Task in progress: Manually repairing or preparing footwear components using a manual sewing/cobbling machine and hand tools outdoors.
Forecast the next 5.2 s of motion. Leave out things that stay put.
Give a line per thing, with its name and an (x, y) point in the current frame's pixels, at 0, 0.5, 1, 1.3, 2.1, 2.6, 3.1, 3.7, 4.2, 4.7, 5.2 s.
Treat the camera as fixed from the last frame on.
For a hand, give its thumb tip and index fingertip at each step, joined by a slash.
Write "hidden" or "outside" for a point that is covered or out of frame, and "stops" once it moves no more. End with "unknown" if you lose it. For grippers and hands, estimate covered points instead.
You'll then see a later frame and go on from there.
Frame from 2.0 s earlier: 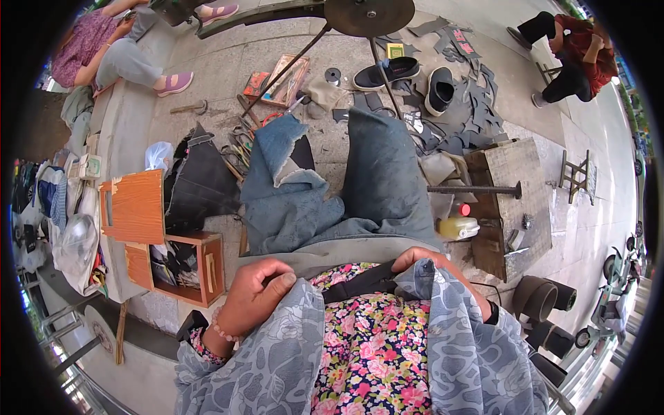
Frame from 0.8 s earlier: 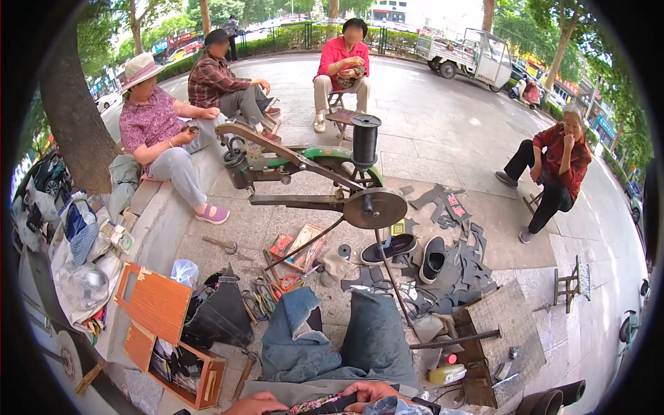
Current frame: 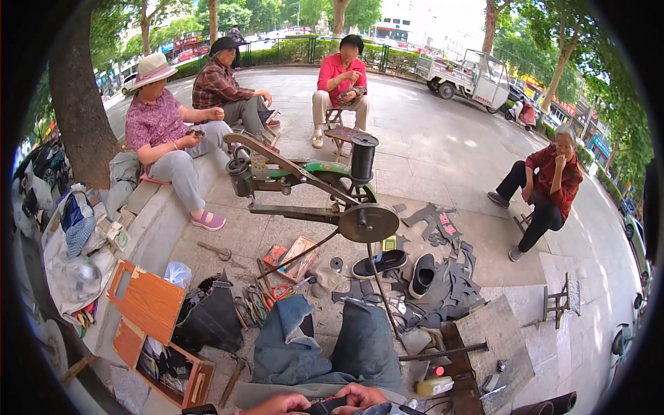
left hand: (307, 413)/(309, 411) (309, 406)/(310, 408) (308, 406)/(312, 410) (310, 408)/(314, 413) (307, 404)/(310, 410) (309, 408)/(314, 409) (305, 410)/(317, 398) (305, 407)/(319, 388) (304, 406)/(322, 388) (309, 407)/(321, 385) (306, 408)/(315, 399)
right hand: (335, 410)/(339, 398) (332, 412)/(330, 398) outside/(315, 396) outside/(320, 401) (323, 411)/(317, 394) (319, 414)/(316, 400) outside/(314, 404) (322, 410)/(317, 402) outside/(315, 407) stops

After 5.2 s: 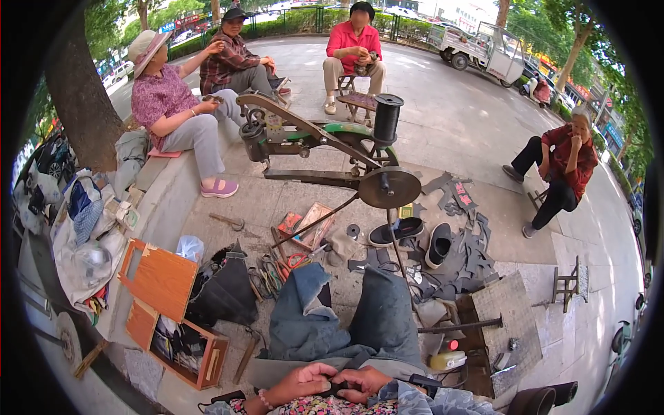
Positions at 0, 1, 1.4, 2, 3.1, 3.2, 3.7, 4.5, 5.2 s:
left hand: (326, 385)/(335, 374) (318, 379)/(323, 367) (323, 377)/(328, 368) (330, 380)/(340, 368) (334, 395)/(328, 385) (334, 395)/(328, 385) (317, 390)/(318, 379) (320, 387)/(319, 381) (318, 383)/(315, 380)
right hand: (340, 394)/(333, 384) (322, 385)/(337, 352) (336, 385)/(337, 369) (300, 357)/(291, 346) (338, 390)/(334, 387) (338, 390)/(333, 386) (329, 391)/(321, 379) (324, 380)/(322, 374) (324, 382)/(320, 372)

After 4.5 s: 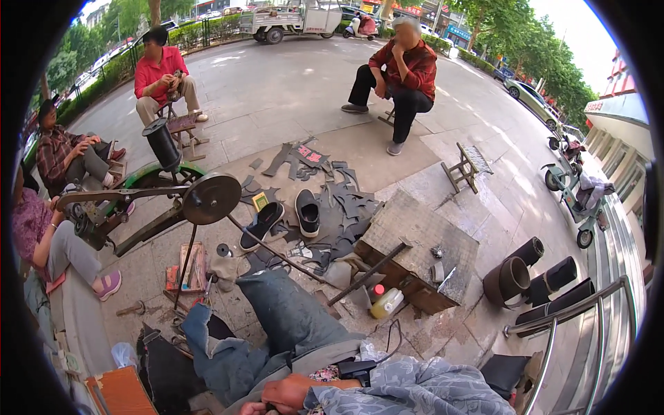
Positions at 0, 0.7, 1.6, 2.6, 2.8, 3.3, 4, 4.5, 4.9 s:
left hand: (275, 409)/(272, 405) (270, 408)/(269, 406) (282, 411)/(277, 406) (278, 403)/(277, 399) (280, 411)/(277, 408) (270, 414)/(269, 410) (190, 388)/(208, 392) (256, 371)/(262, 370) (237, 338)/(216, 321)
right hand: (273, 402)/(268, 398) (273, 404)/(263, 399) (286, 392)/(274, 391) (317, 368)/(307, 361) (326, 388)/(323, 381) (350, 389)/(341, 387) (378, 334)/(364, 339) (314, 285)/(307, 299) (263, 310)/(256, 283)

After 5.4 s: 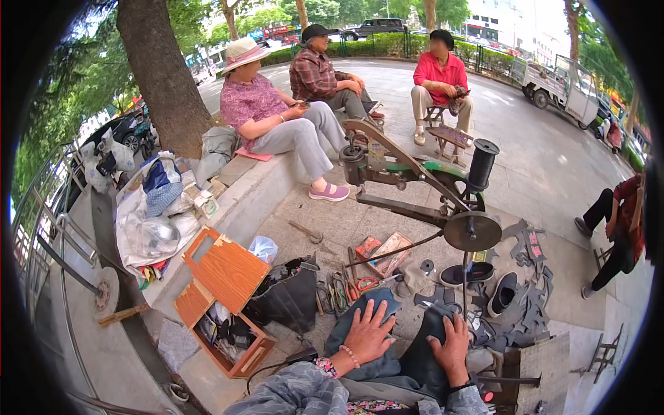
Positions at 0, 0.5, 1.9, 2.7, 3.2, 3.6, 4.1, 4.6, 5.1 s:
blue denim work cloth: (392, 353) (392, 353) (392, 353) (392, 353) (389, 354) (387, 337) stops
left hand: (392, 340)/(393, 319) (385, 331)/(384, 306) (389, 322)/(390, 300) (389, 339)/(393, 325) (376, 346)/(370, 332) (417, 357)/(423, 354) (404, 341)/(396, 332) (406, 347)/(403, 338) (408, 348)/(409, 343)

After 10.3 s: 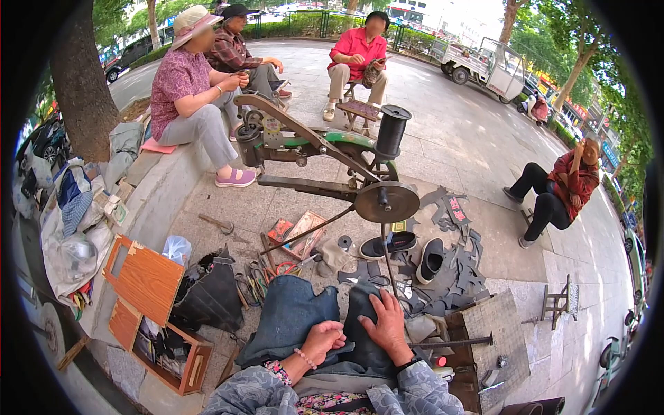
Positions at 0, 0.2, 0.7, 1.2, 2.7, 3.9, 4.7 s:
blue denim work cloth: (317, 324) (317, 324) (317, 324) (317, 324) (317, 324) (329, 335) (347, 328)

